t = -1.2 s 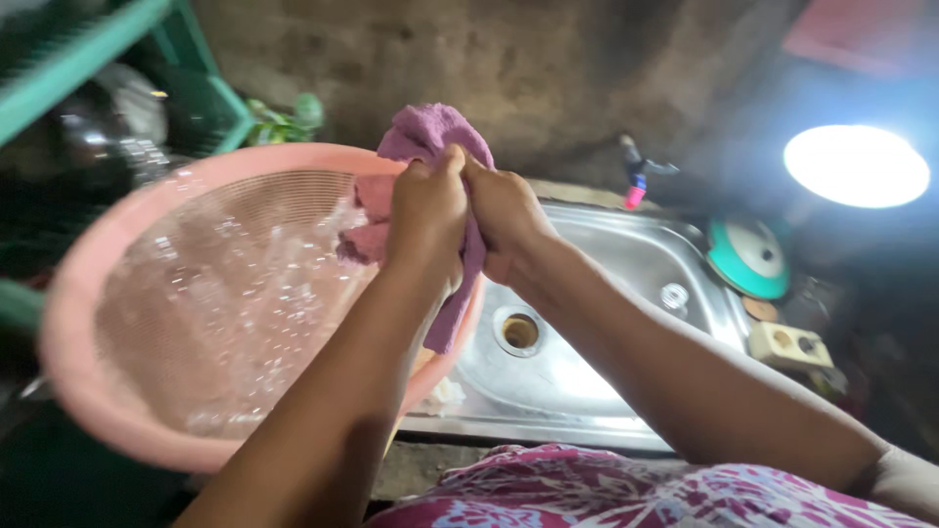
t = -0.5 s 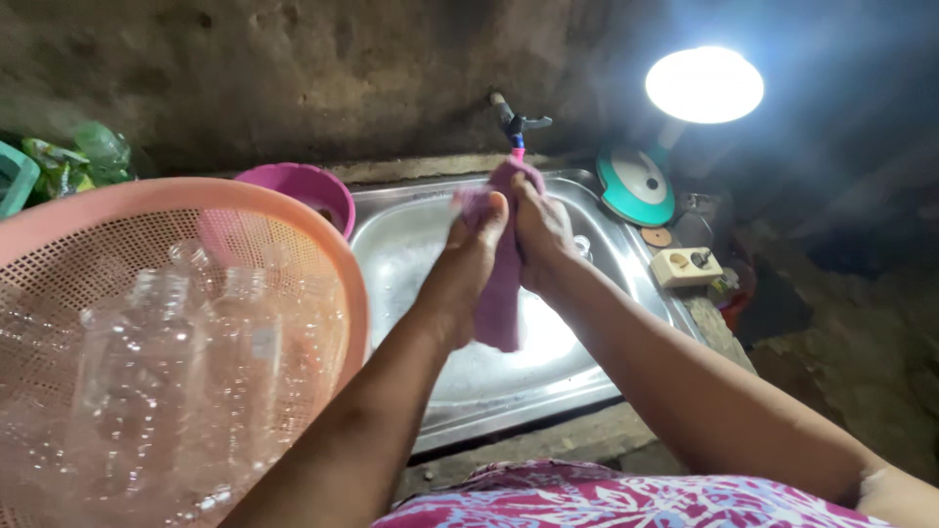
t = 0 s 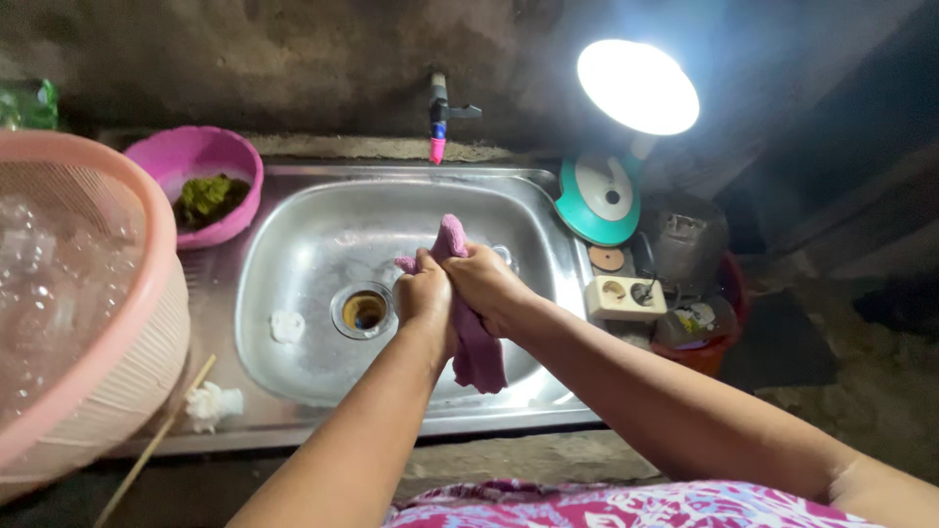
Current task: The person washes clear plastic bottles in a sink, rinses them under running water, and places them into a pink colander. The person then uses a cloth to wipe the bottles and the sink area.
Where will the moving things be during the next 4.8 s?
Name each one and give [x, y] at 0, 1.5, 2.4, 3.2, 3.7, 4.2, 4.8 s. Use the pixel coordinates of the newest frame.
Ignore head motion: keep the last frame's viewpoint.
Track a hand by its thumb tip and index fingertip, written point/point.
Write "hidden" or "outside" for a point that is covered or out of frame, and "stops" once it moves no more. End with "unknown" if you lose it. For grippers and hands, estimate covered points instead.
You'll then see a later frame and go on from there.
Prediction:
purple cloth: [469, 315] [522, 260] [498, 285] [501, 247] [495, 266] [410, 228] [468, 272]
clear plastic bottle: hidden [475, 286] [461, 281] [461, 236] [458, 258] [438, 255] [415, 252]
left hand: [422, 250]/[438, 280] [509, 307]/[458, 268] [446, 235]/[459, 254] [517, 236]/[431, 223] [434, 206]/[458, 232] [381, 189]/[425, 189] [386, 214]/[402, 244]
right hand: [438, 262]/[427, 265] [509, 207]/[493, 200] [443, 206]/[418, 205] [467, 165]/[458, 178] [456, 201]/[449, 221] [405, 265]/[416, 202] [451, 187]/[425, 205]

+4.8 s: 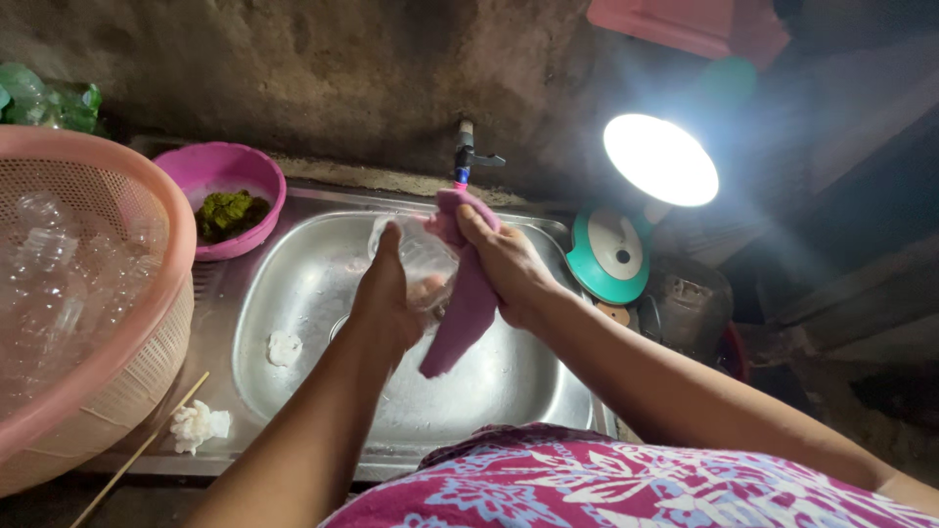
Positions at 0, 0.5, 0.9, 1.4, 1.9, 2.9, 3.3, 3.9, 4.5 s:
purple cloth: [465, 290] [491, 269] [442, 322] [494, 279] [481, 306] [460, 305] [471, 297] [494, 283] [478, 245]
clear plastic bottle: [415, 264] [446, 258] [398, 261] [410, 289] [417, 308] [423, 304] [385, 293] [360, 269] [438, 257]
left hand: [394, 221]/[403, 254] [440, 219]/[431, 220] [392, 224]/[403, 238] [441, 343]/[409, 279] [428, 339]/[438, 292] [410, 310]/[419, 290] [387, 305]/[365, 285] [339, 264]/[356, 257] [432, 218]/[433, 234]
right hand: [462, 204]/[434, 218] [476, 166]/[439, 194] [430, 230]/[413, 259] [452, 230]/[462, 221] [459, 307]/[470, 282] [457, 321]/[449, 293] [469, 315]/[461, 275] [463, 274]/[472, 255] [422, 147]/[399, 162]

